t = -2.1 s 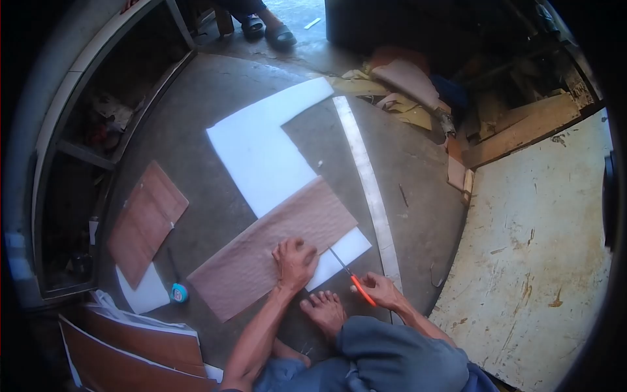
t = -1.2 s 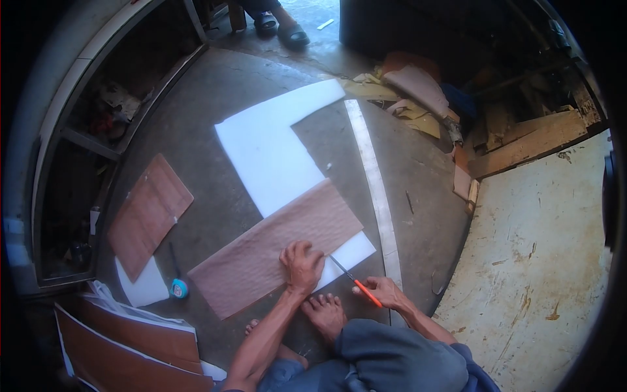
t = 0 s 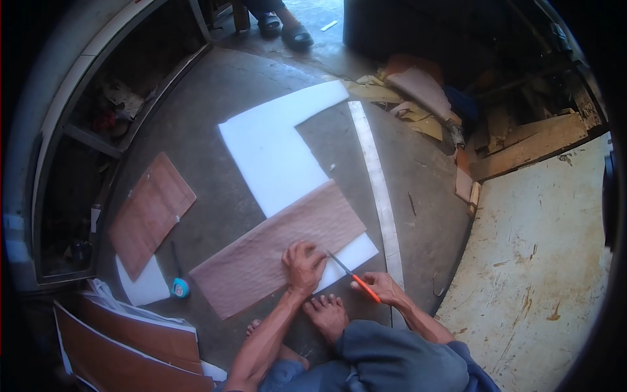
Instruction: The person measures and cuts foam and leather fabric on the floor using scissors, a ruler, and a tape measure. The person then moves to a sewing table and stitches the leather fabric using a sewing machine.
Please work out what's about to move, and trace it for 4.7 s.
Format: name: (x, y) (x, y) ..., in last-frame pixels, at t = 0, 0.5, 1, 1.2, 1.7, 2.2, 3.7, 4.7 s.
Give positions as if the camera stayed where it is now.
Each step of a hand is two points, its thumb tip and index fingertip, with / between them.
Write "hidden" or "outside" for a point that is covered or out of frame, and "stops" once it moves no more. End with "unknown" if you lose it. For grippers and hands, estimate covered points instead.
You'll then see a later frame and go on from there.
orange-handled scissors: (357, 279) (353, 284) (341, 288) (341, 287) (362, 287) (431, 259) stops
brown leather sheet: (280, 249) (280, 249) (280, 249) (280, 249) (279, 248) (278, 248) (263, 223) (264, 214)
long metal ruler: (383, 206) (383, 206) (383, 206) (383, 206) (383, 206) (383, 206) (383, 204) (294, 206)
left hand: (324, 261)/(324, 257) (324, 261)/(324, 256) (324, 261)/(324, 256) (326, 261)/(324, 257) (324, 260)/(323, 257) (316, 263)/(315, 257) (296, 230)/(290, 206) (284, 199)/(272, 178)
right hand: (352, 285)/(361, 288) (348, 288)/(354, 291) (305, 315)/(303, 315) (304, 317)/(301, 315) (323, 320)/(317, 311) (364, 248)/(360, 233) (388, 245)/(403, 233) (319, 259)/(328, 236)

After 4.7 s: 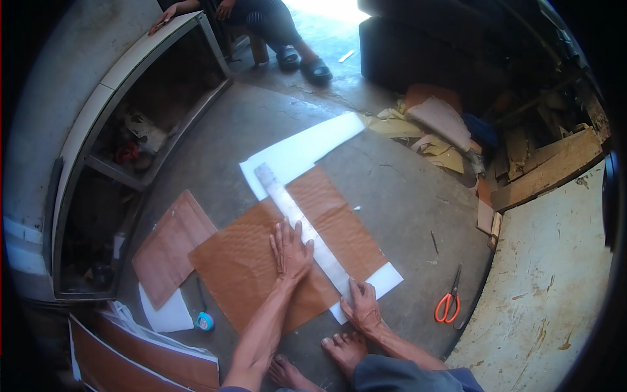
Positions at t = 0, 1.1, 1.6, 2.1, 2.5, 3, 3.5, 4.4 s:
long metal ruler: (319, 250) (333, 264) (330, 264) (322, 255) (321, 254) (319, 252) (316, 250) (331, 260)
thin dark marking pen: (434, 242) (434, 242) (429, 240) (336, 223) (291, 186) (345, 263) (320, 226) (346, 233)
left hand: (309, 243)/(298, 222) (312, 243)/(298, 221) (326, 256)/(297, 221) (326, 257)/(298, 219) unknown
right hand: (343, 300)/(352, 279) (368, 331)/(376, 311) (429, 242)/(435, 235) (340, 224)/(341, 220) (291, 186)/(291, 185) (352, 272)/(349, 268) (329, 226)/(325, 221) (345, 239)/(341, 243)

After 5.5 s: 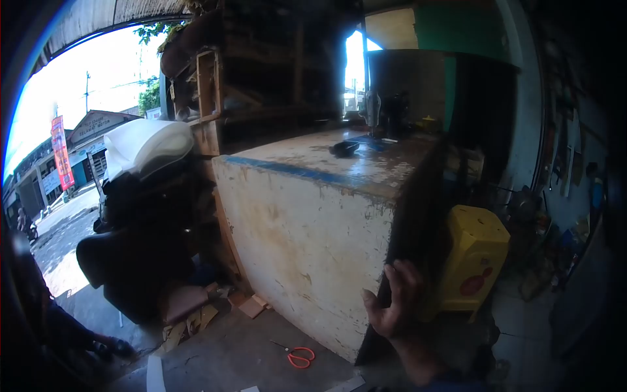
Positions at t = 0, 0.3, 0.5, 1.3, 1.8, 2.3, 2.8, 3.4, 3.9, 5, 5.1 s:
long metal ruler: (343, 386) (343, 386) (343, 386) outside (194, 388) (193, 342) (190, 362) outside outside outside outside
L-shaped white foam sheet: (155, 374) (155, 374) (155, 374) (155, 374) (155, 374) (193, 391) (192, 351) (215, 342) stops

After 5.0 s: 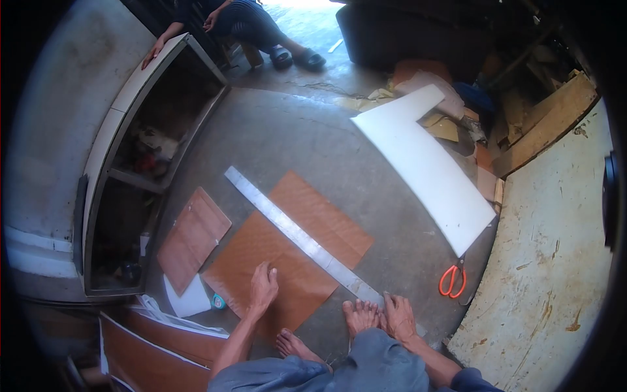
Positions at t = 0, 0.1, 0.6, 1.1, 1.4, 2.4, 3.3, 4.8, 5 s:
long metal ruler: (320, 256) (316, 253) (315, 252) (317, 249) (319, 246) (315, 250) (298, 235) (305, 244) (305, 241)
thin dark marking pen: hidden (359, 297) (377, 300) (390, 317) (390, 316) (387, 313) (272, 196) hidden (348, 268)
left hand: (279, 271)/(267, 258) (285, 264)/(289, 258) (308, 255)/(285, 227) unknown
right hand: (379, 312)/(382, 295) (358, 310)/(360, 289) (379, 308)/(380, 302) (393, 322)/(395, 314) (391, 322)/(394, 314) (390, 317)/(391, 309) (271, 194)/(272, 196) (342, 263)/(342, 261) (346, 270)/(344, 266)

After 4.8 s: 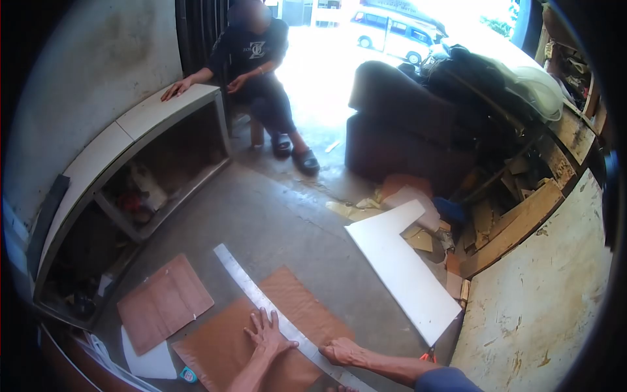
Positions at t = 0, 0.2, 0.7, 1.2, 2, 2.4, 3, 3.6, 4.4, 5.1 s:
long metal ruler: (292, 335) (292, 333) (306, 346) (294, 334) (294, 334) (293, 334) (292, 334) (285, 324) stops
right hand: (329, 355)/(329, 353) (336, 361)/(333, 357) (395, 307)/(390, 272) (382, 235)/(370, 196) outside/(337, 390) outside/(333, 382) (312, 360)/(308, 351) (247, 299)/(253, 293) (250, 302)/(255, 296) (272, 336)/(274, 333)

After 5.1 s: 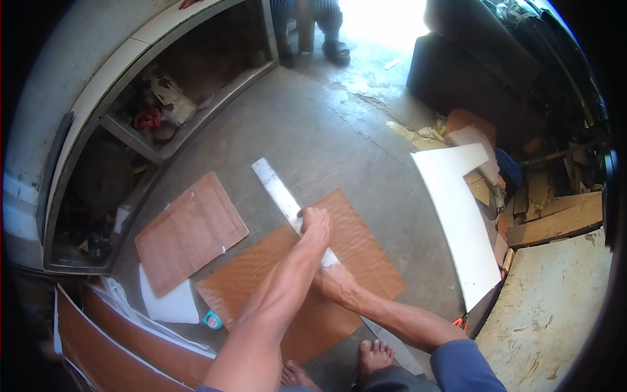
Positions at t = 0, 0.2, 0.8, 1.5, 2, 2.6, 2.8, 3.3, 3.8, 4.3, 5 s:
long metal ruler: (331, 263) (334, 269) (337, 272) (334, 261) (333, 265) (334, 266) (326, 262) (337, 261) (329, 261) (338, 275) (444, 256)
thin dark marking pen: hidden hidden hidden hidden hidden hidden hidden hidden hidden (378, 321) (461, 272)
right hand: (316, 279)/(318, 274) (356, 324)/(360, 319) (356, 320)/(358, 314) (297, 233)/(303, 228) (330, 292)/(326, 277) (303, 259)/(304, 246) (305, 265)/(306, 255) (295, 237)/(297, 234) (302, 247)/(302, 235) (374, 340)/(374, 322) (434, 289)/(452, 273)

